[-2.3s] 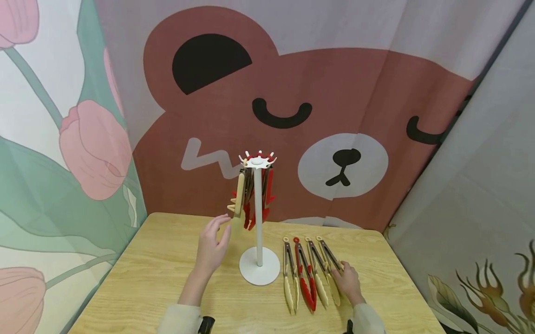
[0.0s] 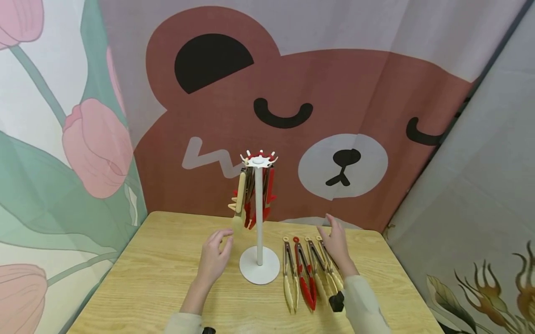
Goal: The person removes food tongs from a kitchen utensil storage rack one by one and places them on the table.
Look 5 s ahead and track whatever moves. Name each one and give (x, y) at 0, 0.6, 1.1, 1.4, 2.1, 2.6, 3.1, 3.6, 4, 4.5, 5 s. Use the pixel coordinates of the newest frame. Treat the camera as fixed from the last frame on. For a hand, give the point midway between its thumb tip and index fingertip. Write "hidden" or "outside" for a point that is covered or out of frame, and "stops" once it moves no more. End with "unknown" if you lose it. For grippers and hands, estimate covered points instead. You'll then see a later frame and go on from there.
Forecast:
left hand: (235, 236) (234, 237) (234, 241) (235, 243) (236, 246) (236, 248) (235, 249) (234, 251) (233, 253) stops
right hand: (325, 221) (320, 205) (312, 191) (303, 181) (280, 157) (261, 155) (255, 159) (255, 161) (255, 159) (256, 157) (261, 157)

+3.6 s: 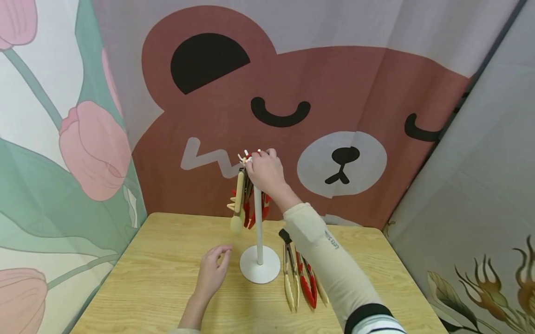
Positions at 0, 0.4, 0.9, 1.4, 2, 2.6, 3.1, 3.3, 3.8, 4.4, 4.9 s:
beige silicone-tipped food tongs: (238, 198) (238, 198) (238, 198) (238, 198) (238, 198) (238, 198) (238, 198) (238, 198) (238, 198) (247, 201) (251, 200)
left hand: (233, 251) (233, 253) (233, 255) (234, 257) (235, 257) (237, 247) (238, 228) (240, 222) (243, 215) (245, 213) (249, 213)

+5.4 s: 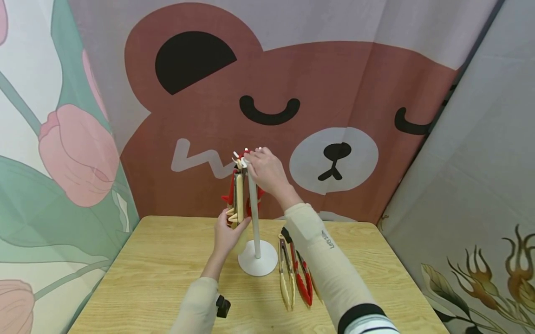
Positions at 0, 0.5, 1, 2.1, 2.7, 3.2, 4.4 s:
beige silicone-tipped food tongs: (239, 202) (235, 202) (233, 201) (226, 201) (221, 210) (218, 218) (211, 233)
left hand: (245, 215) (241, 214) (238, 214) (234, 215) (227, 221) (222, 228) (216, 239)

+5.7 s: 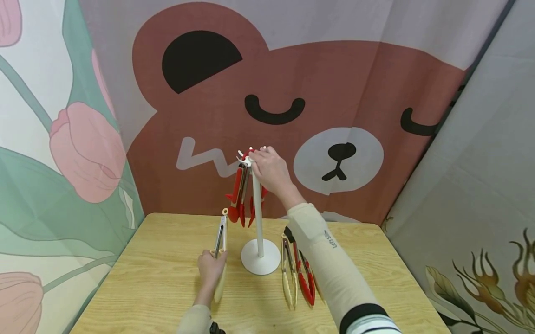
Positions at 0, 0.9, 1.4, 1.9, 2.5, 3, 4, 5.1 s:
beige silicone-tipped food tongs: (221, 252) (227, 262) (228, 266) (229, 269) (230, 271) stops
left hand: (223, 255) (230, 262) (232, 267) (234, 269) stops

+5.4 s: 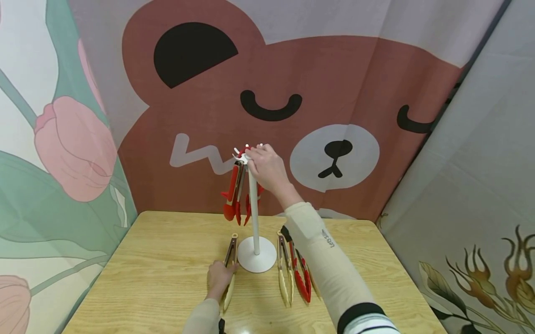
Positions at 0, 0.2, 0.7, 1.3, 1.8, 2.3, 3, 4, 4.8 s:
left hand: (234, 269) (234, 270) (234, 269) (233, 268) (232, 268) (230, 265) (225, 254) (227, 233) (228, 231)

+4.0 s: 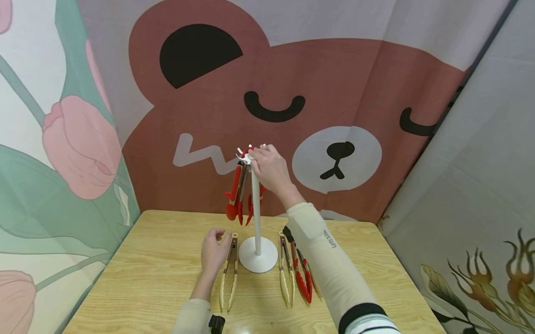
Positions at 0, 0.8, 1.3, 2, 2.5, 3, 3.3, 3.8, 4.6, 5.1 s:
left hand: (229, 233) (231, 231) (229, 231) (233, 235) (235, 237) (234, 239) (235, 240) stops
right hand: (252, 155) (249, 155) (248, 161) (250, 157) (255, 159) (258, 163) (259, 163) (260, 158) (268, 161) (267, 159)

